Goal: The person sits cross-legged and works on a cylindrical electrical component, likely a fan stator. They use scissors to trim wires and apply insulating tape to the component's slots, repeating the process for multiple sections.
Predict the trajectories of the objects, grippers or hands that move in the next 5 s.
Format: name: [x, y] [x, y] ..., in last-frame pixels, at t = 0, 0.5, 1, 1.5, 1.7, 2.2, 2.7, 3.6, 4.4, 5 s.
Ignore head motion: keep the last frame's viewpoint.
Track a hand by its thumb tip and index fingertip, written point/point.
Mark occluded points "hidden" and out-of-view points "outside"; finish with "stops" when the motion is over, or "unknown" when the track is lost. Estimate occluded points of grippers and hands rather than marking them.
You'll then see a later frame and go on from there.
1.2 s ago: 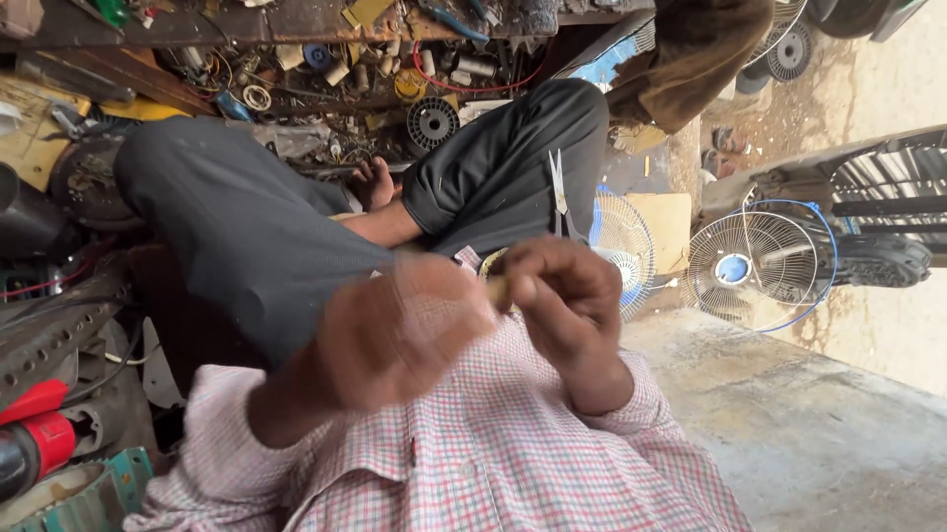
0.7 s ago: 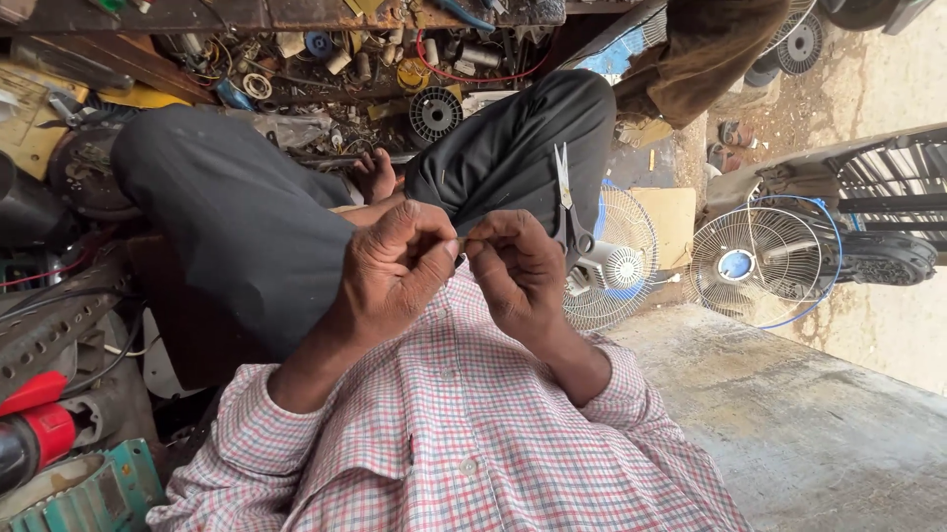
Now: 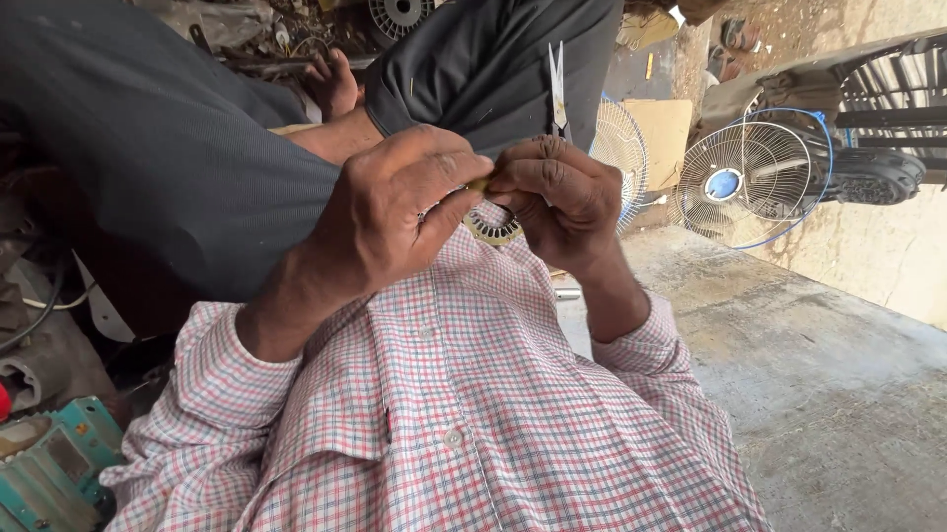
round slotted metal fan stator: [493, 220] [496, 204] [511, 195] [531, 179] [541, 177] [521, 191] [516, 175] [530, 180] [517, 161] [514, 168]
small yellowish insulation strip: [479, 185] [458, 161] [457, 178] [473, 215] [473, 212] [468, 186] [462, 175] [464, 174] hidden hidden
left hand: [481, 197]/[480, 161] [455, 165]/[452, 151] [450, 183]/[447, 170] [463, 218]/[458, 203] [464, 216]/[459, 199] [460, 190]/[460, 170] [451, 171]/[453, 159] [452, 176]/[450, 160] [469, 214]/[451, 173] [457, 226]/[448, 182]
right hand: [486, 189]/[496, 175] [486, 237]/[518, 162] [484, 222]/[512, 157] [546, 246]/[566, 118] [532, 254]/[580, 115] [489, 265]/[538, 130] [466, 259]/[519, 125] [485, 256]/[528, 115] [457, 249]/[524, 86] [487, 191]/[503, 113]

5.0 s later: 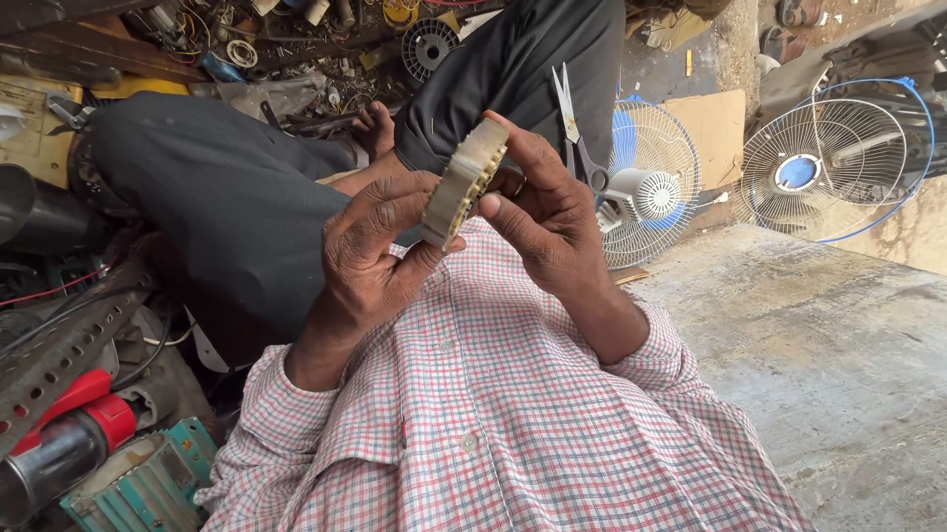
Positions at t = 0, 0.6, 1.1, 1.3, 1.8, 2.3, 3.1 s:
round slotted metal fan stator: [465, 182] [475, 189] [514, 194] [557, 196] [616, 221] [608, 224] [589, 226]
scissors with dark handles: [571, 130] [571, 130] [571, 130] [571, 130] [557, 124] [429, 88] [533, 148]
left hand: [463, 243]/[446, 203] [469, 249]/[456, 209] [478, 234]/[475, 200] [445, 190]/[439, 162] [544, 134]/[546, 129] [449, 133]/[456, 142] [507, 165]/[509, 156]
right hand: [489, 207]/[495, 134] [492, 208]/[499, 135] [503, 193]/[504, 119] [538, 189]/[541, 122] [584, 213]/[599, 139] [586, 215]/[589, 147] [583, 211]/[586, 153]

